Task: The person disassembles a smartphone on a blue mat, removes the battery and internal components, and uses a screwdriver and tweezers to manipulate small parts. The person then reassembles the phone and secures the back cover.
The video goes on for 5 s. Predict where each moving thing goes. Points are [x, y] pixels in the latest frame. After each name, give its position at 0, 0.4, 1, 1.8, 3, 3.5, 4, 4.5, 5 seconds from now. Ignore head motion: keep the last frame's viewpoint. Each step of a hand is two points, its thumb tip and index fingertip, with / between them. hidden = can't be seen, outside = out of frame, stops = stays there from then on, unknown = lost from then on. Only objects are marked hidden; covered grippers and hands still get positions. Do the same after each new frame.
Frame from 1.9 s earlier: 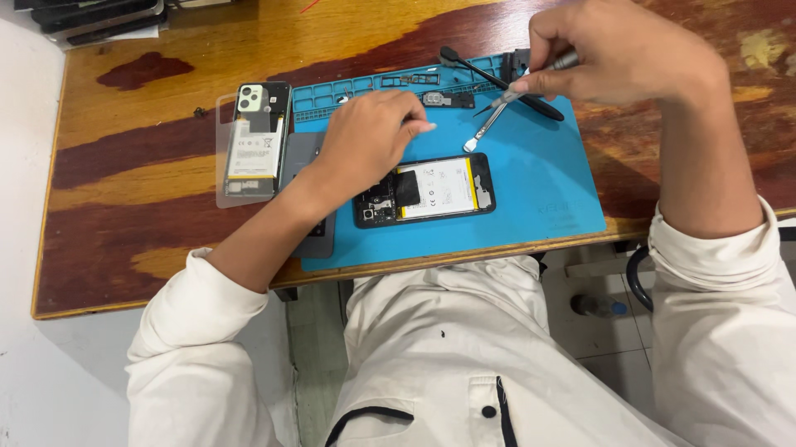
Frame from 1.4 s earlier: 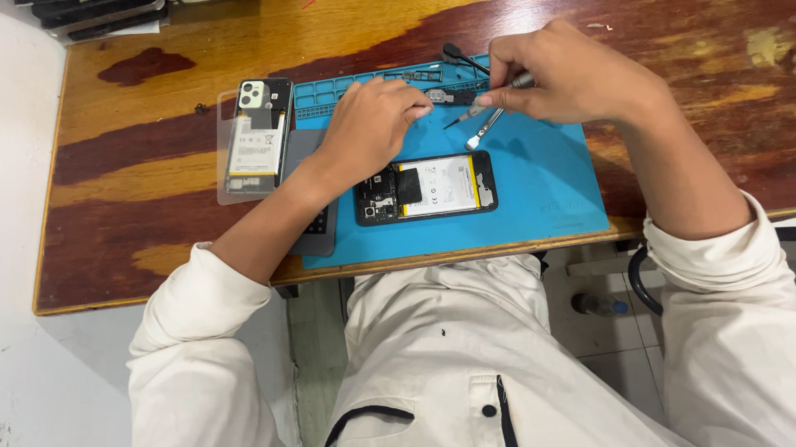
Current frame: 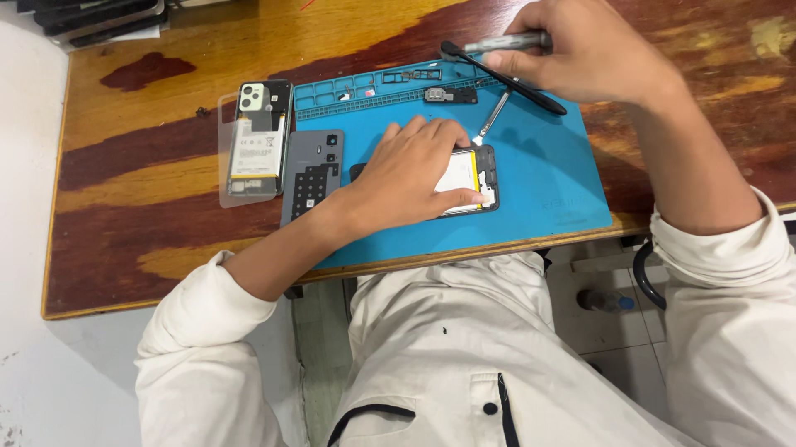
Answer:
gray precision screwdriver: [504, 42] [495, 52] [504, 37] [466, 65] [466, 44] [503, 12] [486, 37] [491, 19] [486, 34]
opened black smartphone with exposed white battery: [429, 184] [426, 185] [424, 188] [426, 154] [428, 145] [428, 193] [427, 197] [421, 200] [421, 200]
left hand: [482, 204]/[461, 147] [475, 203]/[459, 144] [484, 205]/[472, 163] [431, 65]/[438, 99] [440, 85]/[443, 93] [449, 231]/[463, 143] [450, 226]/[452, 161] [434, 126]/[429, 116] [430, 91]/[424, 91]
right hand: [490, 60]/[515, 52] [485, 72]/[511, 81] [497, 55]/[521, 52] [452, 78]/[449, 93] [456, 67]/[449, 81] [483, 29]/[498, 53] [468, 48]/[499, 58] [484, 25]/[494, 24] [476, 43]/[486, 31]

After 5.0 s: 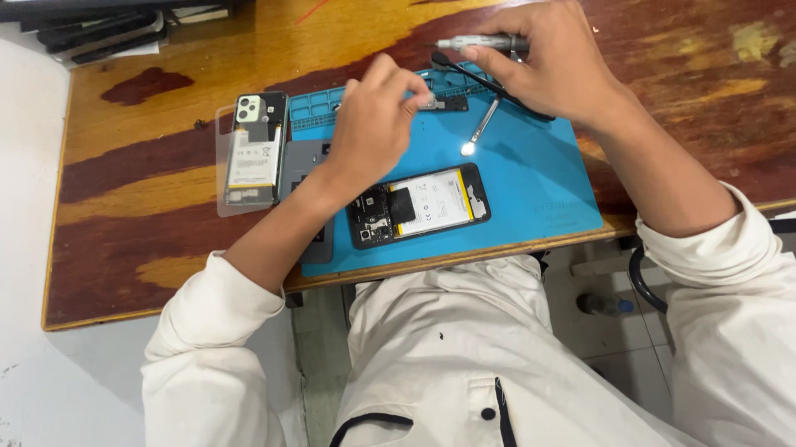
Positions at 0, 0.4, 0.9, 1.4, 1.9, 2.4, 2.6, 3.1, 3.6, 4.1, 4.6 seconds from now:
gray precision screwdriver: [478, 43] [471, 61] [463, 75] [504, 90] [497, 115] [496, 119] [497, 120] [485, 129] hidden hidden hidden
left hand: [425, 99]/[418, 100] [385, 56]/[387, 80] [397, 64]/[394, 82] [460, 148]/[455, 142] [480, 212]/[472, 168] [476, 214]/[472, 172] [476, 213]/[472, 171] [475, 212]/[476, 163] [465, 136]/[457, 115] [495, 188]/[480, 134] [488, 204]/[490, 129]
right hand: [468, 53]/[477, 40] [466, 69]/[458, 46] [458, 82]/[454, 66] [491, 82]/[527, 76] [483, 127]/[506, 105] [481, 132]/[505, 109] [482, 132]/[503, 112] [461, 144]/[475, 129] [440, 130]/[436, 126] [442, 119]/[450, 125] [448, 110]/[414, 97]

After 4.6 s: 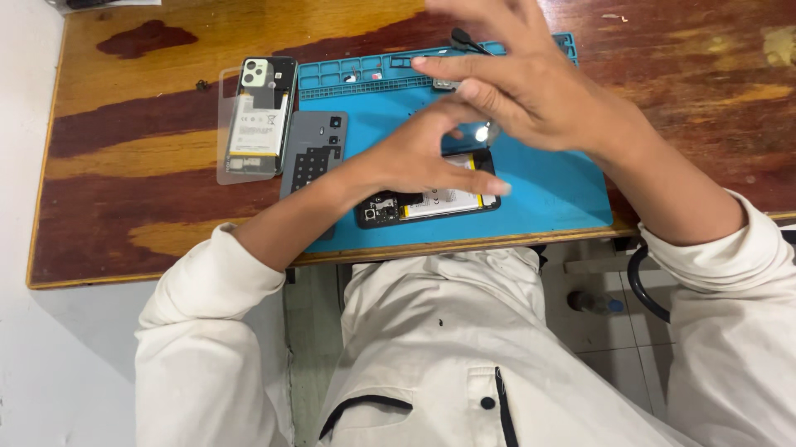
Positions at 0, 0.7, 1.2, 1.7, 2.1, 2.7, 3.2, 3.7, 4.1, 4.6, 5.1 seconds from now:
gray precision screwdriver: hidden hidden hidden hidden [489, 126] [512, 113] [513, 94] [515, 119] [505, 126] [500, 132] [494, 140]
left hand: [495, 194]/[503, 117] [494, 186]/[502, 103] [501, 191]/[511, 111] [494, 148]/[499, 94] [481, 130]/[479, 116] [475, 207]/[481, 142] [475, 149]/[470, 129] [464, 162]/[468, 148] [463, 165]/[478, 159] [465, 163]/[475, 159] [485, 178]/[484, 147]
right hand: [465, 92]/[430, 75] [450, 95]/[424, 65] [450, 100]/[431, 76] [444, 109]/[421, 82] [462, 83]/[441, 60] [507, 38]/[520, 97] [529, 3]/[525, 78] [502, 36]/[513, 105] [485, 55]/[503, 113] [476, 65]/[494, 116] [461, 115]/[487, 124]

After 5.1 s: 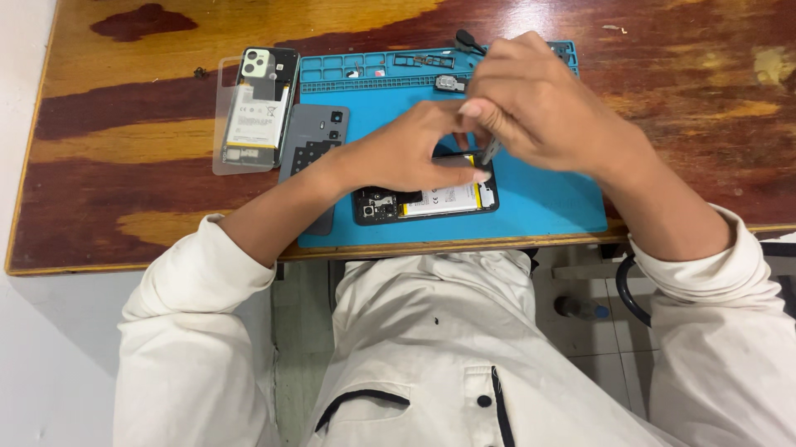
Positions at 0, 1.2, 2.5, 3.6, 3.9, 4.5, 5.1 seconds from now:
left hand: [483, 180]/[482, 150] [489, 166]/[486, 137] [485, 224]/[505, 146] [437, 207]/[471, 142] [453, 202]/[491, 123] [424, 190]/[455, 118] [439, 150]/[476, 128]
right hand: [463, 116]/[487, 127] [446, 148]/[449, 132] [462, 121]/[440, 91] [457, 114]/[441, 85] [460, 117]/[434, 81] [461, 111]/[439, 74] [465, 98]/[474, 79]

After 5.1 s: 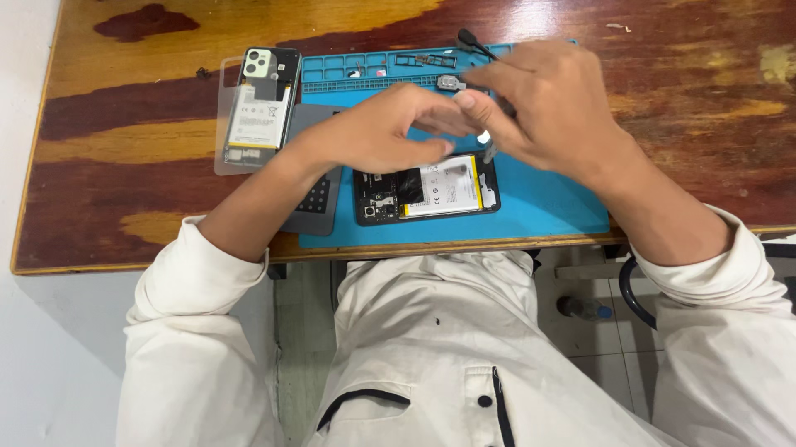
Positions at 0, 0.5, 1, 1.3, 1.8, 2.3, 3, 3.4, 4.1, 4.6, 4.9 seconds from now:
gray precision screwdriver: [493, 147] [523, 90] [517, 97] [515, 97] [517, 94] [523, 78] [520, 77] [522, 74] [532, 68] [530, 73] [528, 75]
left hand: [440, 150]/[478, 128] [420, 117]/[434, 112] [447, 103]/[435, 88] [430, 96]/[413, 95] [441, 86]/[431, 98] [452, 79]/[446, 113] [441, 80]/[442, 112] [441, 80]/[437, 110] [445, 84]/[442, 101] stops
right hand: [467, 99]/[476, 79] [528, 16]/[525, 66] [517, 24]/[515, 68] [527, 22]/[518, 73] [535, 20]/[516, 66] [559, 16]/[532, 53] [554, 11]/[525, 49] outside/[529, 44] [593, 1]/[541, 36] [582, 6]/[535, 42] [581, 10]/[535, 45]

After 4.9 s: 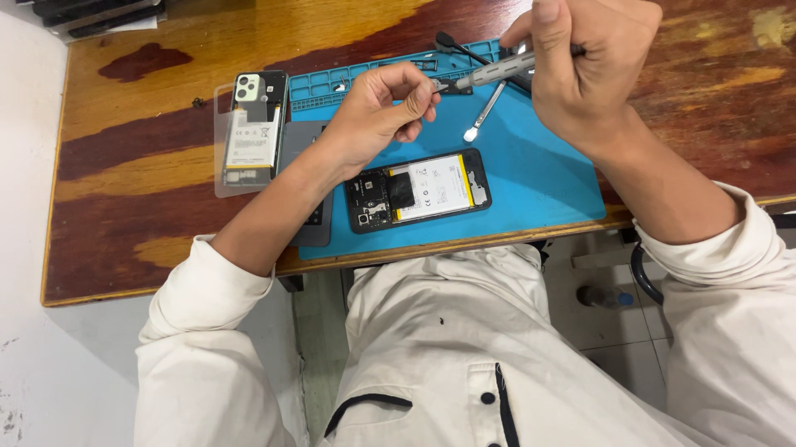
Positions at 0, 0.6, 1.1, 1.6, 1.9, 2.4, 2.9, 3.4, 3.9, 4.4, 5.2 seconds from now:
gray precision screwdriver: [507, 68] [515, 87] [501, 139] [514, 156] [516, 157] [514, 180] [515, 179] [522, 176] [566, 161] [556, 157] [539, 140]
left hand: [431, 90]/[429, 106] [458, 143]/[455, 141] [486, 196]/[489, 183] [491, 202]/[489, 200] [493, 200]/[491, 198] [429, 107]/[432, 105] [423, 97]/[414, 89] [431, 88]/[425, 87] [475, 123]/[474, 139] [479, 127]/[477, 142] [481, 151]/[474, 160]
right hand: outside/[512, 38] [486, 36]/[525, 35] [497, 145]/[515, 100] [514, 159]/[530, 118] [516, 162]/[535, 123] [536, 193]/[535, 155] [510, 186]/[536, 164] [510, 184]/[549, 159] [567, 162]/[633, 179] [553, 156]/[620, 171] [529, 145]/[577, 137]

